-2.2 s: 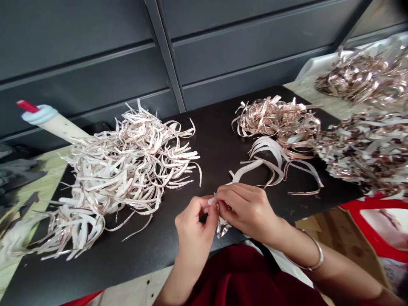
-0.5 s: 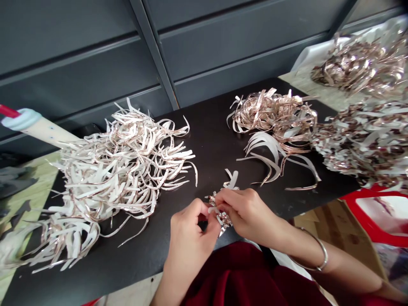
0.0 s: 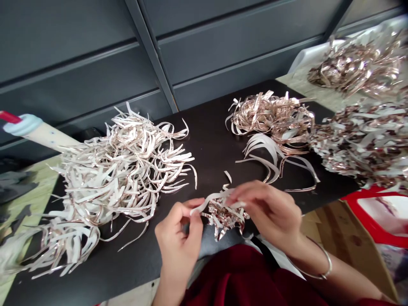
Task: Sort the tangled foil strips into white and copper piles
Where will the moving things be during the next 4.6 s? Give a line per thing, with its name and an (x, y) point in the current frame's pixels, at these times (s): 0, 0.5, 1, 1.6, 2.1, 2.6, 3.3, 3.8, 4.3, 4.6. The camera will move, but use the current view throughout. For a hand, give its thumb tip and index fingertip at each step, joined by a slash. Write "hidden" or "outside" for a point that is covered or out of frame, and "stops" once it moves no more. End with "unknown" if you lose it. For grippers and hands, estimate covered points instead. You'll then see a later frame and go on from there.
white and copper foil strip: (214, 196) (199, 163) (180, 154) (182, 154) (182, 154) (182, 154) hidden hidden hidden hidden
white and copper foil strip: (265, 163) (265, 163) (271, 162) (216, 178) (198, 184) (197, 220) (209, 229) (212, 226) (198, 226) (200, 229)
left hand: (197, 210)/(198, 223) (174, 176)/(174, 183) (168, 160)/(165, 159) (228, 185)/(231, 199) (206, 182)/(207, 188) (216, 190)/(222, 196) (219, 193)/(226, 196) (216, 194)/(224, 195) (218, 190)/(224, 198) (221, 195)/(226, 201)
right hand: (244, 201)/(238, 208) (241, 207)/(234, 215) (273, 175)/(263, 175) (235, 187)/(232, 190) (228, 189)/(227, 194) (224, 189)/(216, 189) (225, 188)/(225, 198) (223, 192)/(225, 200) (225, 186)/(225, 190) (225, 189)/(229, 195)

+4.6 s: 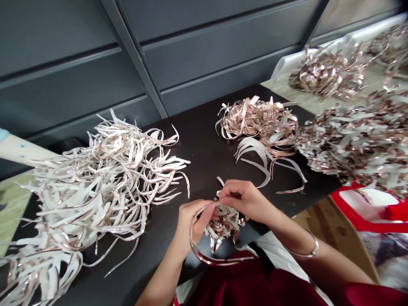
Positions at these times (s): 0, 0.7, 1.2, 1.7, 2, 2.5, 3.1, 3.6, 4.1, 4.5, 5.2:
white and copper foil strip: (194, 249) (200, 193) (216, 172) (217, 178) (205, 196) (206, 198) (210, 205) (208, 204) (209, 206) (214, 214) (209, 204)
left hand: (215, 206)/(220, 211) (220, 215)/(214, 226) (210, 210)/(210, 223) (215, 214)/(212, 227) (221, 218)/(215, 198) (221, 231)/(219, 198) (216, 228)/(213, 202) (215, 216)/(212, 212) (212, 212)/(205, 234) (217, 225)/(214, 240) (207, 209)/(210, 192)
right hand: (219, 200)/(222, 205) (220, 211)/(221, 215) (239, 189)/(220, 201) (223, 197)/(226, 204) (217, 209)/(215, 209) (229, 206)/(214, 206) (239, 194)/(232, 190) (250, 187)/(252, 194) (256, 181)/(243, 180) (211, 229)/(222, 224) (217, 209)/(210, 200)

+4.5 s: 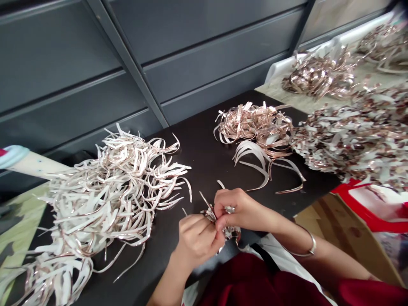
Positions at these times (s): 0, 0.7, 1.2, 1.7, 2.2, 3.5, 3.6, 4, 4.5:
white and copper foil strip: (211, 212) (207, 204) (201, 204) (179, 215) (175, 172) (176, 167) (176, 167) (176, 167) hidden
white and copper foil strip: (265, 175) (265, 175) (265, 175) (265, 175) (265, 175) (215, 218) (220, 220) (194, 191) (182, 249)
left hand: (217, 225)/(215, 240) (208, 211)/(210, 194) (204, 206)/(210, 198) (205, 237)/(213, 238) (172, 184)/(175, 180) (212, 209)/(212, 228) (218, 218)/(213, 233) (211, 205)/(208, 209) (212, 207)/(216, 215)
right hand: (210, 228)/(221, 223) (216, 209)/(208, 201) (230, 208)/(209, 201) (233, 200)/(230, 188) (226, 242)/(207, 222) (241, 189)/(237, 194) (236, 187)/(230, 193) (219, 204)/(216, 208) (219, 202)/(216, 208)

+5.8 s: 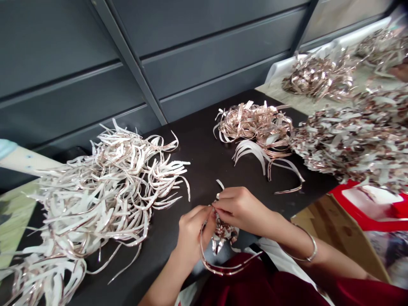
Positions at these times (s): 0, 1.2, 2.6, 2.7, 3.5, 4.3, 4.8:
white and copper foil strip: (208, 266) (196, 272) (218, 188) (219, 187) (213, 191) (201, 198) (201, 198)
left hand: (214, 215)/(219, 220) (212, 214)/(219, 224) (213, 218)/(216, 234) (211, 216)/(210, 231) (218, 222)/(220, 219) (219, 222)/(216, 207) (220, 220)/(206, 192)
right hand: (218, 206)/(227, 218) (220, 208)/(222, 210) (231, 211)/(229, 216) (231, 203)/(224, 211) (221, 209)/(223, 212) (223, 205)/(211, 207) (225, 218)/(211, 211)

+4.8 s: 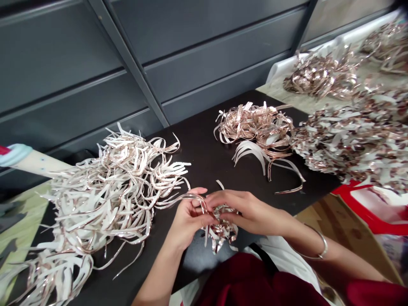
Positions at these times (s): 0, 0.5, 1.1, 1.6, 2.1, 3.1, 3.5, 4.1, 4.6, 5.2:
white and copper foil strip: (200, 198) (206, 207) (202, 203) (212, 213) (210, 204) (198, 204) (180, 213) (174, 168) (177, 165) (177, 165)
left hand: (217, 219)/(205, 192) (212, 232)/(213, 211) (207, 210)/(199, 232) (216, 227)/(212, 245) (206, 212)/(214, 205) (200, 205)/(203, 203) (212, 235)/(212, 243) (177, 179)/(176, 178) (180, 176)/(179, 168) (195, 196)/(200, 190)
right hand: (221, 217)/(208, 210) (240, 195)/(239, 192) (287, 170)/(254, 173) (211, 228)/(220, 220) (217, 204)/(211, 197) (231, 200)/(224, 193) (226, 209)/(223, 198) (234, 216)/(216, 206) (218, 221)/(205, 214) (293, 190)/(286, 190)

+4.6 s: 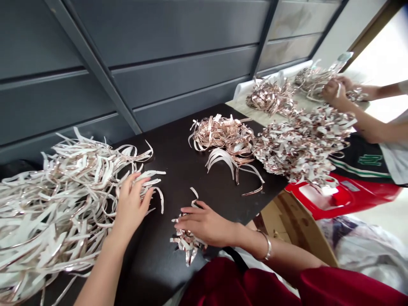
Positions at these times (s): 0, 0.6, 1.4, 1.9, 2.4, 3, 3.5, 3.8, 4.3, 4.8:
white and copper foil strip: (260, 187) (258, 188) (160, 202) (159, 209) (158, 208) (162, 212) (133, 259) (155, 266) (161, 267) (172, 272)
left hand: (151, 188)/(150, 179) (166, 208)/(172, 201) (185, 213)/(183, 216) (170, 210)/(168, 206) (175, 209)/(183, 210) (180, 215)/(170, 197) (183, 214)/(187, 227) (183, 217)/(190, 227) (184, 219)/(186, 237) (188, 221)/(191, 234)
right hand: (191, 232)/(178, 226) (256, 193)/(251, 193) (190, 216)/(187, 211) (199, 211)/(200, 211) (200, 211)/(196, 215) (199, 201)/(199, 204) (190, 216)/(185, 217) (190, 213)/(182, 213) (188, 213)/(188, 222) (188, 214)/(187, 221)

